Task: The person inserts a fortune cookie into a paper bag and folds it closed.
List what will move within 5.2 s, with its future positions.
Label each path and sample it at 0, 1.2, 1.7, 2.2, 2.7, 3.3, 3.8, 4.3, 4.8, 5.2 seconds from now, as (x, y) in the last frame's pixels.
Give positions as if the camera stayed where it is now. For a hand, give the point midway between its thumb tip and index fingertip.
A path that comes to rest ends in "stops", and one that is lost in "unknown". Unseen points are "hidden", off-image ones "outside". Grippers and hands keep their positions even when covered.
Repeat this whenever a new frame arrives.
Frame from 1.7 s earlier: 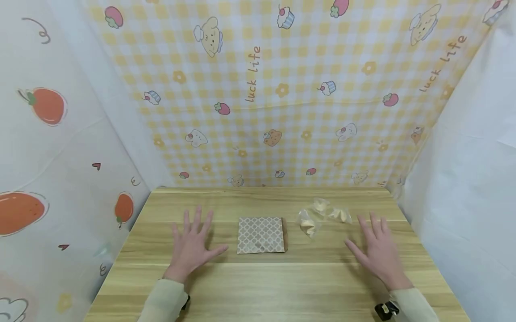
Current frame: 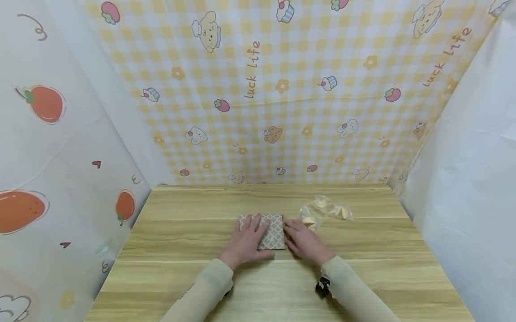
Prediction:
right hand: (281, 235) (280, 237) (281, 237) (280, 238) (280, 236) (279, 236) (279, 235) (300, 218) (309, 223) (309, 226)

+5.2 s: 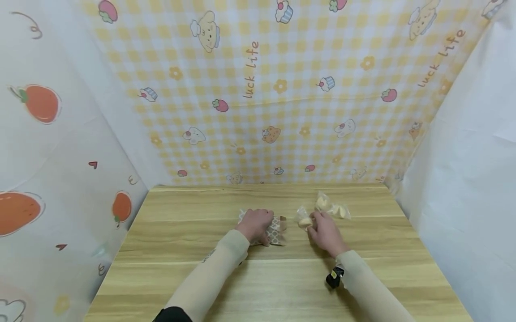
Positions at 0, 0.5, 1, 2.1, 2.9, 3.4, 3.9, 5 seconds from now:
wrapped fortune cookie: (305, 220) (299, 220) (291, 227) (286, 226) hidden hidden hidden hidden
right hand: (308, 225) (301, 225) (292, 228) (287, 227) (277, 230) (275, 230) (271, 232) (272, 238)

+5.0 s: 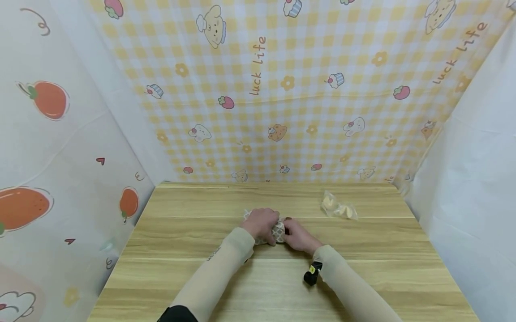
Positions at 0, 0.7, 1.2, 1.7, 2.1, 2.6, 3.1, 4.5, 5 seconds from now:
wrapped fortune cookie: (329, 203) (329, 203) (329, 203) (329, 203) (329, 201) (324, 202) (321, 208) (317, 211) (308, 217)
right hand: (277, 237) (275, 236) (278, 232) (299, 219) (325, 202) (322, 202) (316, 210) (319, 213) (310, 219)

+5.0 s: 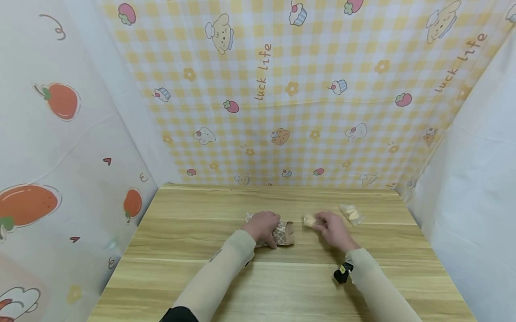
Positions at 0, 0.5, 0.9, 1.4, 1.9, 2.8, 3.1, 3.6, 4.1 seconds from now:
wrapped fortune cookie: (310, 221) (299, 231) (294, 230) (292, 229) (290, 229) hidden hidden hidden hidden
right hand: (312, 223) (301, 229) (294, 225) (294, 230) (291, 232) (286, 230) stops

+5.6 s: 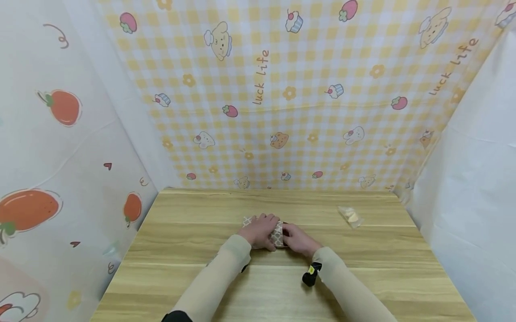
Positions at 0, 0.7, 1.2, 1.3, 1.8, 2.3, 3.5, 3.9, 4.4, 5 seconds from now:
wrapped fortune cookie: (350, 216) (350, 216) (350, 216) (350, 216) (350, 216) (350, 216) (350, 216) (348, 215) (343, 217) (336, 221)
right hand: (271, 236) (275, 243) (272, 242) (272, 241) (273, 240) (281, 232) (346, 208) (353, 209) (345, 216) (335, 220)

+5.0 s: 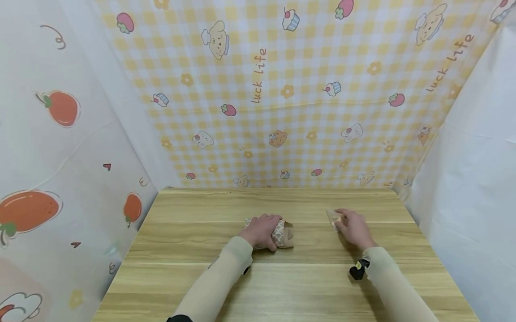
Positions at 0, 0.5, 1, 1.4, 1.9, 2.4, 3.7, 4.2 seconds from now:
wrapped fortune cookie: (335, 218) (326, 221) (311, 227) (302, 233) (297, 234) (291, 233) hidden hidden
right hand: (334, 218) (324, 220) (307, 223) (296, 227) (293, 232) (288, 230) (277, 236) (275, 237)

